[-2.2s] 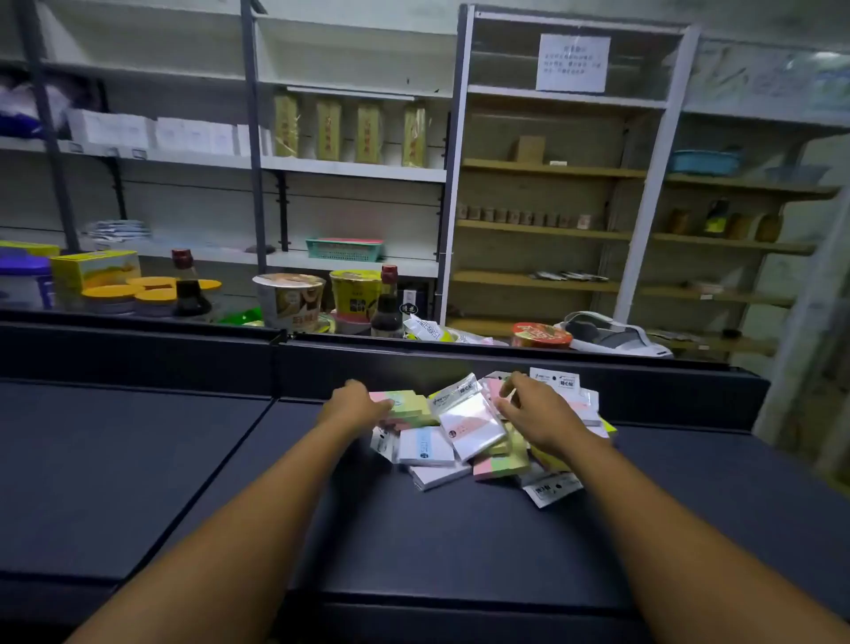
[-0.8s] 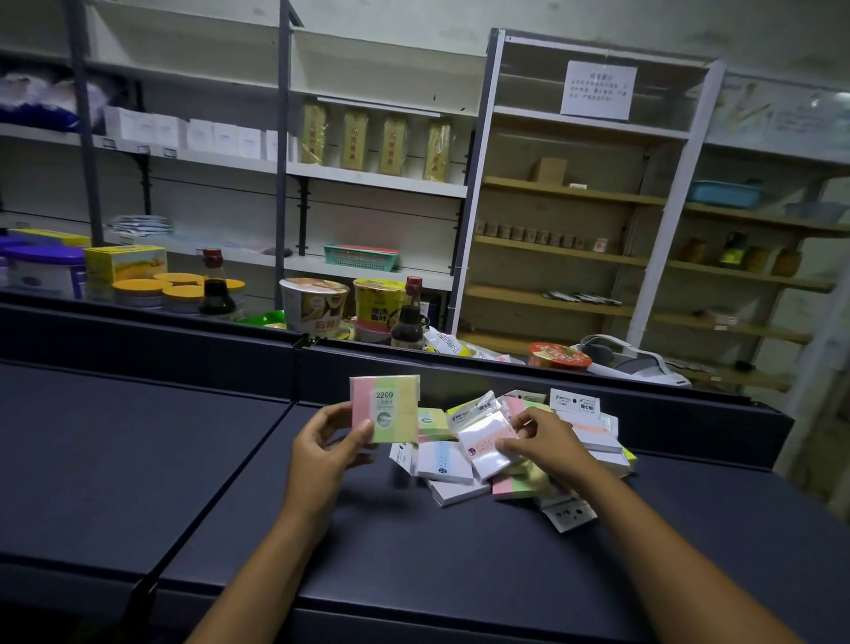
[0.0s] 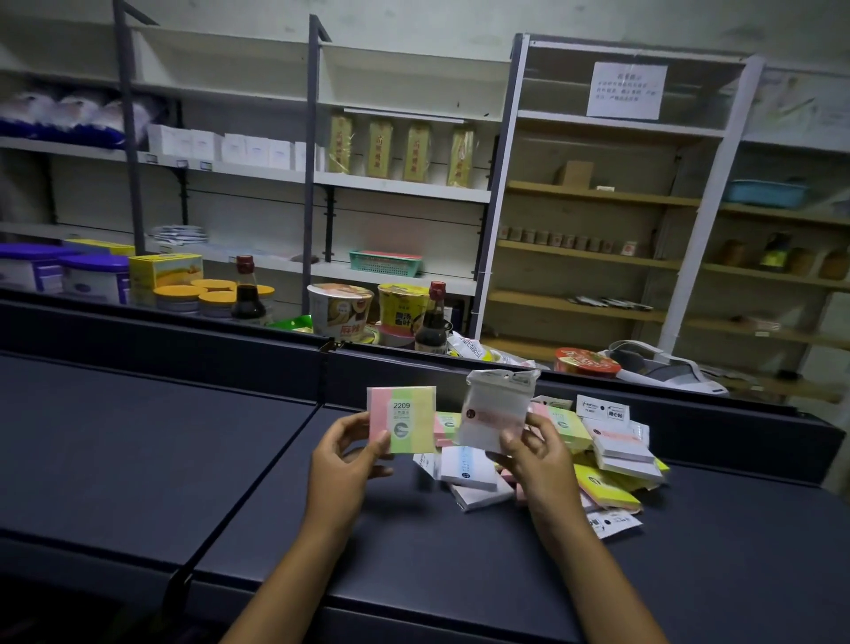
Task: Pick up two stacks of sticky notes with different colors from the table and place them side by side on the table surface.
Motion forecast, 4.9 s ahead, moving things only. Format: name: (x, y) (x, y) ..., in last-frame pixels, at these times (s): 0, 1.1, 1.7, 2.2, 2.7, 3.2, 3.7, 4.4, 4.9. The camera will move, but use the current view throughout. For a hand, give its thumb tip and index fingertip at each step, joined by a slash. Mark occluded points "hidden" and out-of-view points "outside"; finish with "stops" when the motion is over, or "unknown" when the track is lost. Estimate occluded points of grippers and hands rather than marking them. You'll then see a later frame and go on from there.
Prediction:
pink-green-yellow sticky note pad: (401, 420) (340, 432) outside outside (38, 343) (85, 380) (84, 390) stops
white sticky note pack with pink band: (494, 412) (452, 439) (176, 375) (126, 343) (154, 334) (153, 336) (160, 346) (151, 382) (152, 391)
left hand: (385, 435)/(374, 419) (307, 454)/(300, 441) outside outside outside (25, 372)/(28, 366) (28, 372)/(31, 367) (44, 355)/(48, 347) (33, 352)/(36, 350)
right hand: (503, 433)/(509, 418) (458, 476)/(470, 447) (146, 408)/(168, 378) (95, 366)/(113, 341) (120, 353)/(144, 327) (114, 352)/(140, 327) (120, 359)/(143, 329) (112, 382)/(115, 367) (112, 390)/(109, 380)

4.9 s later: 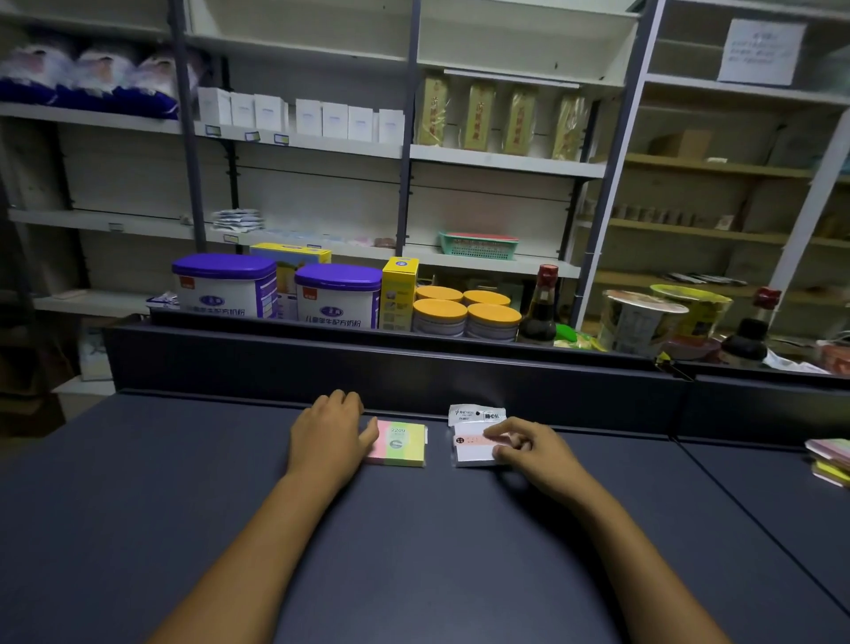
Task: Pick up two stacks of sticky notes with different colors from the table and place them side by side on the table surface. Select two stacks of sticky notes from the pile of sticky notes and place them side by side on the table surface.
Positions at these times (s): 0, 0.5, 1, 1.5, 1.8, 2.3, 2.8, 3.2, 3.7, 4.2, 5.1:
pink-green-yellow sticky note pad: (846, 456) (846, 456) (846, 456) (846, 456) (846, 456) (846, 456) (846, 456) (838, 455) outside outside outside
left hand: (375, 410)/(359, 404) (387, 414)/(378, 408) (611, 455)/(589, 436) outside outside outside outside/(830, 439) outside/(809, 434) outside outside outside
right hand: (497, 451)/(484, 439) (511, 455)/(511, 435) (779, 514)/(784, 475) outside outside outside outside outside outside outside outside

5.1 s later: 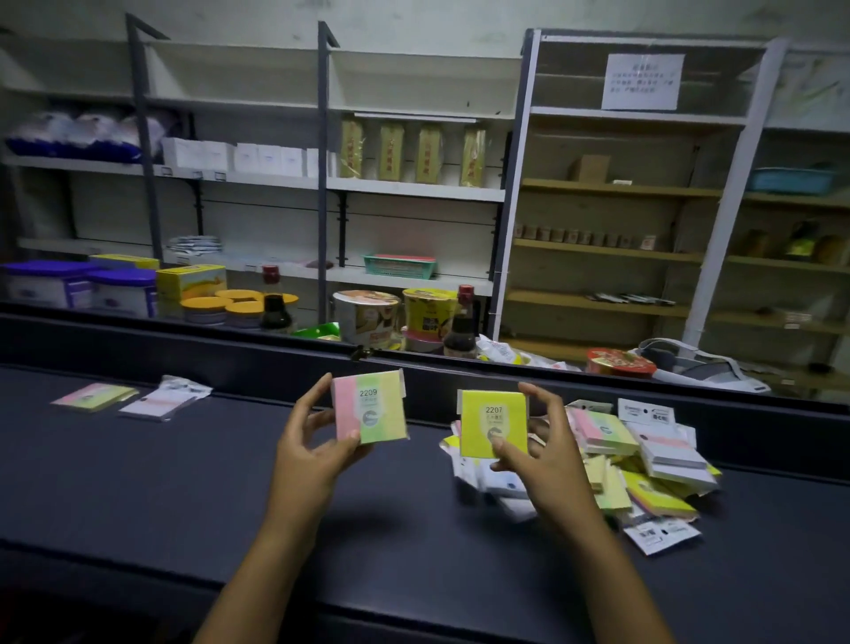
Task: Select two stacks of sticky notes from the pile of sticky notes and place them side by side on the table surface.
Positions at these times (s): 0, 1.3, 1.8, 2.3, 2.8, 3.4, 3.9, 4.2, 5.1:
pink-green-yellow sticky note pad: (369, 406) outside (42, 367) (114, 394) (117, 398) (111, 394) stops
yellow sticky note pad: (493, 424) (137, 408) (134, 353) (148, 334) (174, 346) (218, 398) (223, 414) stops
left hand: (359, 434)/(334, 379) outside outside (58, 391)/(75, 374) (64, 385)/(78, 373) (144, 380)/(150, 368) (131, 379)/(140, 369) (136, 382)/(145, 372) (257, 435)/(269, 415)
right hand: (494, 441)/(516, 389) (129, 440)/(134, 380) (119, 375)/(129, 329) (136, 351)/(145, 316) (157, 359)/(171, 328) (204, 393)/(214, 381) (207, 407)/(220, 400) (213, 398)/(225, 396) (376, 502)/(428, 474)

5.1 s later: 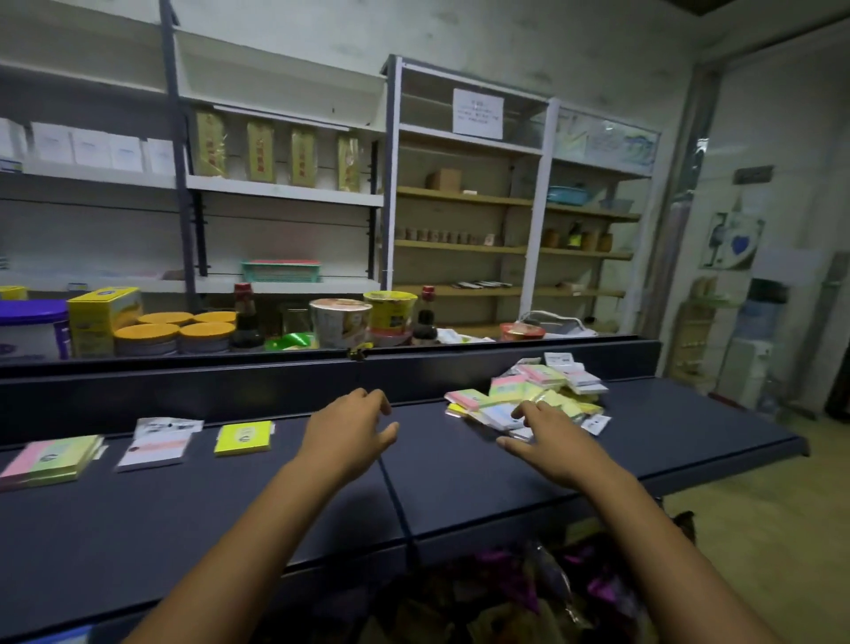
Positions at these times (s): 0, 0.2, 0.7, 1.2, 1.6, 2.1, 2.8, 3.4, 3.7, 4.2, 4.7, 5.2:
pink-green-yellow sticky note pad: (469, 398) (469, 398) (469, 398) (469, 398) (472, 398) (470, 397) (470, 353) (463, 354) (464, 354) (464, 384) (413, 467) (291, 505)
pink-green-yellow sticky note pad: (507, 388) (507, 388) (507, 388) (507, 388) (507, 388) (507, 388) (509, 389) (507, 380) (508, 366) (509, 375) (495, 442) (401, 452)
left hand: (401, 417)/(390, 403) (475, 430)/(460, 414) (516, 416)/(500, 404) (485, 387)/(475, 382) (473, 392)/(452, 385) (477, 400)/(454, 390) (471, 365)/(451, 343) (461, 367)/(441, 344) (460, 367)/(438, 342) (453, 398)/(426, 378) (389, 490)/(386, 483) (262, 536)/(250, 511)
right hand: (497, 435)/(511, 412) (566, 451)/(579, 428) (600, 437)/(607, 414) (549, 387)/(551, 368) (519, 368)/(521, 356) (510, 361)/(509, 352) (512, 372)/(512, 364) (511, 395)/(508, 364) (513, 383)/(509, 345) (523, 377)/(520, 368) (506, 425)/(512, 407) (421, 450)/(422, 414)

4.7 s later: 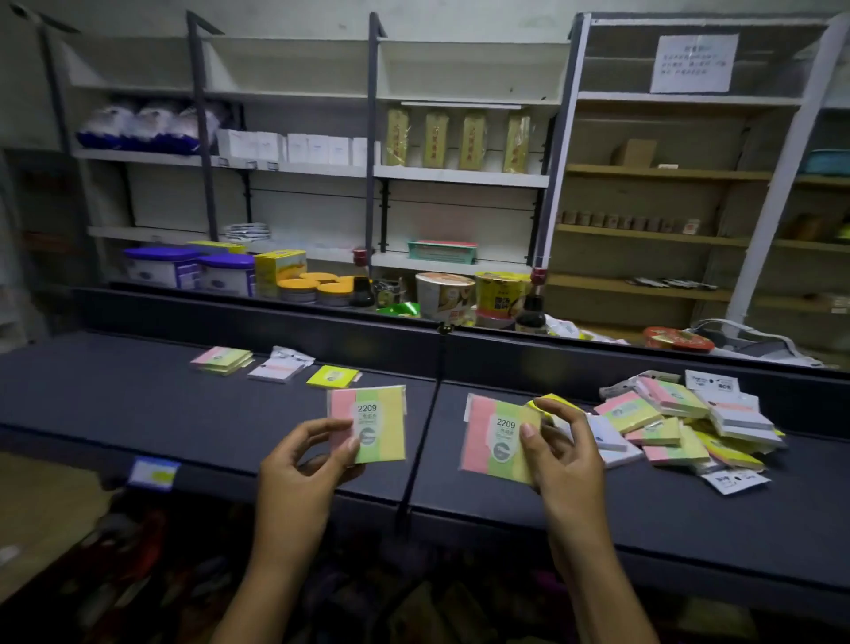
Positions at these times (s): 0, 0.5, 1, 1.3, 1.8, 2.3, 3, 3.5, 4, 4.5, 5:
pink-green-yellow sticky note pad: (368, 424) (238, 413) (184, 352) (160, 327) (182, 327) (185, 335) (170, 340) (170, 340) (170, 340) hidden hidden
pink-green-yellow sticky note pad: (501, 438) (391, 413) (319, 359) (281, 329) (250, 303) (247, 309) (236, 335) (227, 346) stops
left hand: (357, 441)/(354, 433) (238, 435)/(237, 413) (181, 372)/(181, 353) (165, 347)/(165, 329) (197, 344)/(200, 329) (206, 348)/(213, 343) (192, 335)/(192, 327) (188, 337)/(189, 331) (186, 335)/(188, 330) (256, 331)/(259, 321) (446, 425)/(450, 405)
right hand: (522, 424)/(531, 404) (414, 419)/(419, 383) (338, 365)/(341, 332) (296, 334)/(299, 304) (263, 307)/(269, 283) (256, 311)/(261, 289) (243, 330)/(247, 315) (230, 338)/(240, 329) (236, 335)/(251, 329) (311, 373)/(337, 356) (516, 488)/(564, 465)

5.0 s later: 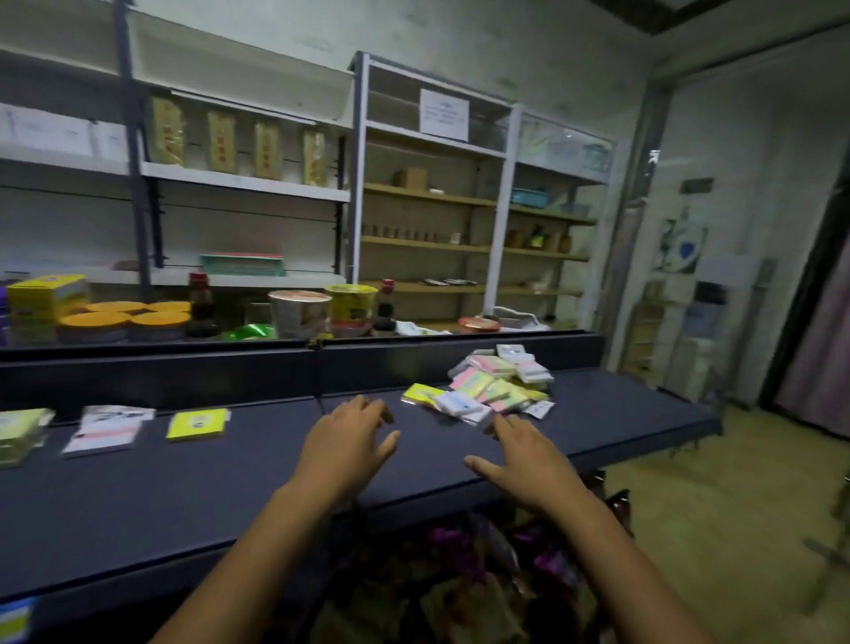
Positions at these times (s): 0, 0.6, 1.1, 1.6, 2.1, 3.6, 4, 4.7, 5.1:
pink-green-yellow sticky note pad: (493, 365) (493, 365) (493, 365) (493, 365) (492, 367) (496, 339) (494, 339) (493, 340) (495, 351)
left hand: (402, 423)/(393, 407) (538, 421)/(526, 408) (523, 364)/(515, 357) (509, 355)/(498, 351) (503, 362)/(476, 352) (504, 346)/(489, 325) (503, 345)/(486, 323) (501, 346)/(485, 323) (503, 356)/(488, 336)
right hand: (464, 452)/(482, 426) (586, 445)/(597, 426) (566, 389)/(574, 378) (547, 370)/(550, 359) (534, 351)/(535, 344) (537, 356)/(538, 345) (552, 387)/(537, 364) (538, 376)/(534, 346) (540, 368)/(536, 340)

